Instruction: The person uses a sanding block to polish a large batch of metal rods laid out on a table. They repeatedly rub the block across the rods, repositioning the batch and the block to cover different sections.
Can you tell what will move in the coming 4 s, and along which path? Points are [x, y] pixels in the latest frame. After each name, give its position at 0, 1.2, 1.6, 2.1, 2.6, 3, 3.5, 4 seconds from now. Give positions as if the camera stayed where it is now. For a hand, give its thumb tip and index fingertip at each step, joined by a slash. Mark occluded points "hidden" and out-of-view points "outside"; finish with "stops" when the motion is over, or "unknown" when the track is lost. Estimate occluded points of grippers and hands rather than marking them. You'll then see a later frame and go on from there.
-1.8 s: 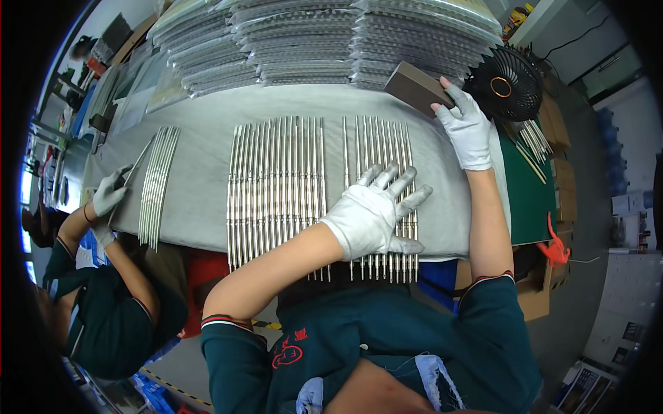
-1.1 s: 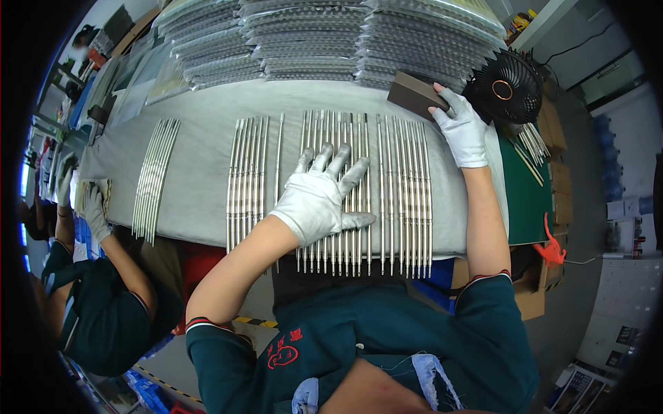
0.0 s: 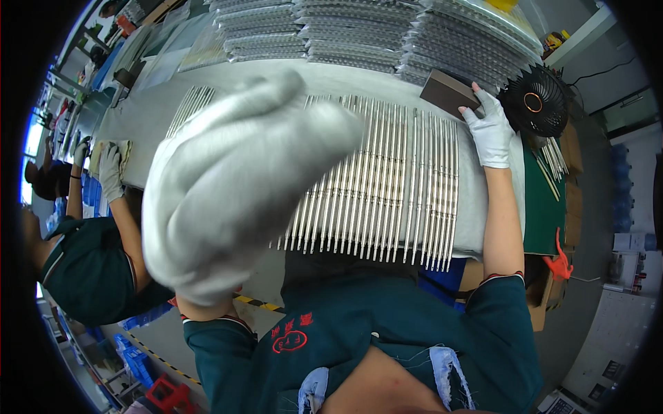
brown sanding block: [450, 94] [442, 92] [432, 87] stops
large batch of metal rods: [363, 178] [364, 178] [366, 179] [360, 180] [361, 178] [353, 195] [346, 207] [364, 194]
left hand: [296, 191]/[306, 128] [296, 184]/[292, 162] [305, 182]/[300, 159] [333, 139]/[331, 107] [352, 102]/[351, 90] [351, 125]/[346, 109] [297, 229]/[310, 185] [372, 237]/[397, 232]
right hand: [460, 109]/[472, 84] [459, 103]/[468, 87] [453, 103]/[460, 84] [370, 145]/[368, 115] [357, 103]/[363, 92] [352, 120]/[360, 108] [410, 246]/[379, 210] [399, 235]/[376, 199]

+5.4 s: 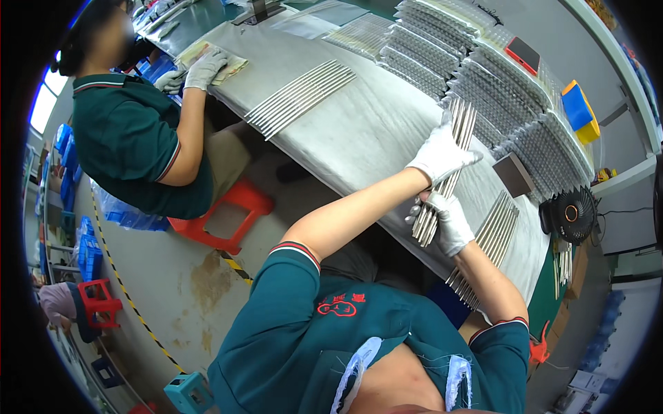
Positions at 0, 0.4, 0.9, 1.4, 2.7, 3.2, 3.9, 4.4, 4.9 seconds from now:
large batch of metal rods: [443, 172] [413, 193] [396, 183] [396, 177] [396, 177] [396, 177] [396, 177] [396, 177] [396, 185]
small bundle of metal rods: [489, 246] [489, 246] [483, 250] [455, 227] [497, 245] [511, 167] [487, 240] [462, 241] [460, 238]
left hand: [478, 158]/[445, 107] [445, 196]/[456, 161] [430, 184]/[423, 135] [436, 261]/[443, 213] [507, 269]/[541, 257] [542, 145]/[538, 127] [501, 212]/[495, 173] [483, 227]/[489, 197] [417, 166]/[409, 133]
right hand: [421, 194]/[416, 195] [405, 221]/[401, 230] [473, 267]/[480, 234] [457, 174]/[455, 156] [512, 258]/[505, 219] [499, 165]/[490, 154] [468, 235]/[465, 240] [479, 236]/[477, 244] [430, 231]/[431, 196]

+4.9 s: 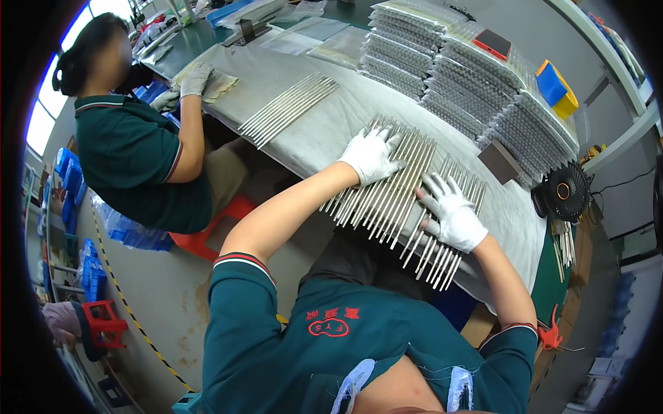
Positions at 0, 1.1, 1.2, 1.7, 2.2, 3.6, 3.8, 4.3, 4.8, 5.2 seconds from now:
large batch of metal rods: [383, 181] [416, 199] [424, 203] [441, 209] [431, 203] [432, 205] [432, 206] [435, 210] [441, 213] [444, 214]
small bundle of metal rods: [448, 223] [462, 237] [469, 242] hidden hidden hidden hidden hidden hidden hidden
left hand: [403, 163]/[394, 133] [399, 161]/[383, 138] [409, 169]/[392, 144] [378, 257]/[396, 207] [390, 266]/[403, 214] [454, 318]/[487, 293] [464, 313]/[489, 288] [460, 313]/[486, 292] [423, 296]/[455, 255] [408, 212]/[407, 170]
right hand: [421, 224]/[419, 190] [440, 237]/[442, 204] [453, 246]/[455, 212] [467, 155]/[454, 143] [435, 113]/[418, 110] [488, 150]/[476, 150] [493, 156]/[479, 156] [507, 165]/[492, 164] [504, 166]/[488, 159] [419, 220]/[421, 185]

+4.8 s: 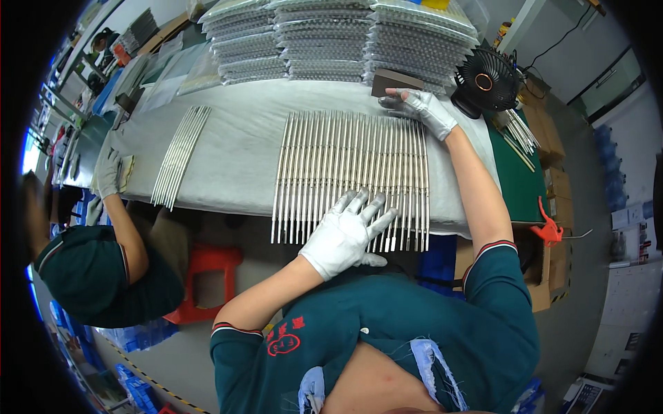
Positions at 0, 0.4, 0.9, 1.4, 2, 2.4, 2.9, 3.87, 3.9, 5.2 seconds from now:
brown sanding block: [397, 83] [397, 83] [397, 83] [397, 83] [397, 83] [397, 83] [397, 83] [392, 88] [391, 88] [379, 134]
left hand: [384, 262]/[394, 206] [321, 192]/[299, 152] [323, 166]/[296, 148] [325, 250]/[315, 192] unknown
right hand: [401, 91]/[386, 92] [337, 193]/[323, 157] [383, 201]/[368, 165] [381, 274]/[368, 216] [361, 257]/[357, 205] [405, 269]/[406, 212] [382, 266]/[376, 212] [402, 98]/[405, 77] [399, 97]/[402, 78] [399, 142]/[382, 121]

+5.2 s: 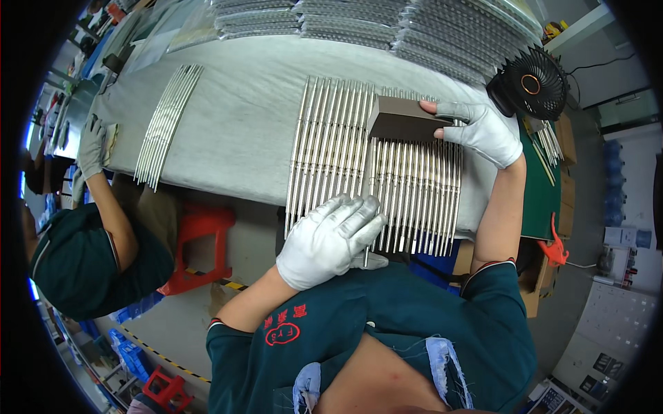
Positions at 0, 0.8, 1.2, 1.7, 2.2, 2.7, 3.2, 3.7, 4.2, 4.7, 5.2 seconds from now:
brown sanding block: [407, 119] [419, 63] [441, 61] [440, 77] [459, 75] [460, 74] [421, 151] [396, 165] [329, 145] [320, 149] [438, 170]
left hand: [380, 264]/[385, 214] [371, 256]/[379, 199] [315, 195]/[292, 146] [291, 150]/[285, 120] [364, 110]/[359, 66] [370, 111]/[364, 66] [261, 91]/[295, 73] [250, 117]/[294, 94] [260, 114]/[303, 91] [260, 110]/[299, 92] [268, 115]/[299, 96]
right hand: [429, 133]/[413, 104] [434, 83]/[458, 47] [453, 86]/[471, 56] [452, 99]/[469, 71] [467, 95]/[487, 75] [467, 95]/[488, 77] [447, 153]/[447, 122] [401, 198]/[383, 155] [347, 174]/[324, 138] [342, 177]/[317, 144] [444, 203]/[423, 167]

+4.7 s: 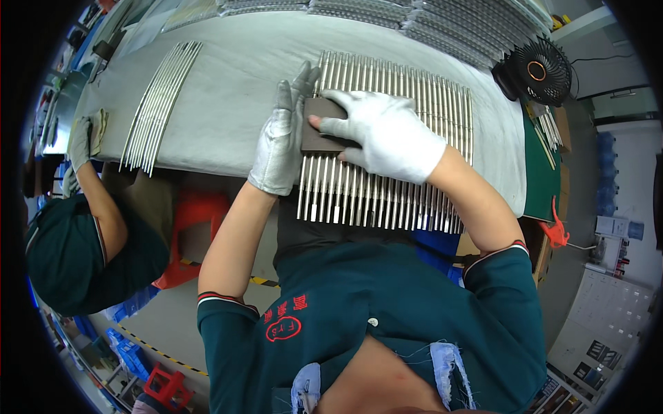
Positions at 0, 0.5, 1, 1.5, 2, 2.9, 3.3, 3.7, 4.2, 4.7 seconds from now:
brown sanding block: [331, 125] [448, 148] [391, 130] [450, 131] [463, 148] [398, 131] [392, 103] [412, 137] [375, 127] [445, 124]
large batch of metal rods: [388, 140] [388, 140] [388, 140] [381, 143] [363, 138] [363, 138] [363, 138] [363, 138] [363, 138] [375, 141]
left hand: [272, 82]/[308, 66] [280, 87]/[307, 71] [297, 91]/[315, 72] [378, 151]/[379, 107] [253, 83]/[274, 63] [249, 81]/[278, 63] [240, 81]/[275, 61] [240, 78]/[275, 62] [306, 102]/[300, 73] [388, 167]/[379, 110]
right hand: [354, 155]/[328, 120] [454, 181]/[434, 145] [404, 161]/[384, 125] [453, 160]/[435, 124] [467, 178]/[450, 141] [399, 159]/[375, 126] [403, 141]/[383, 101] [427, 173]/[401, 139] [390, 160]/[365, 124] [449, 152]/[432, 118]

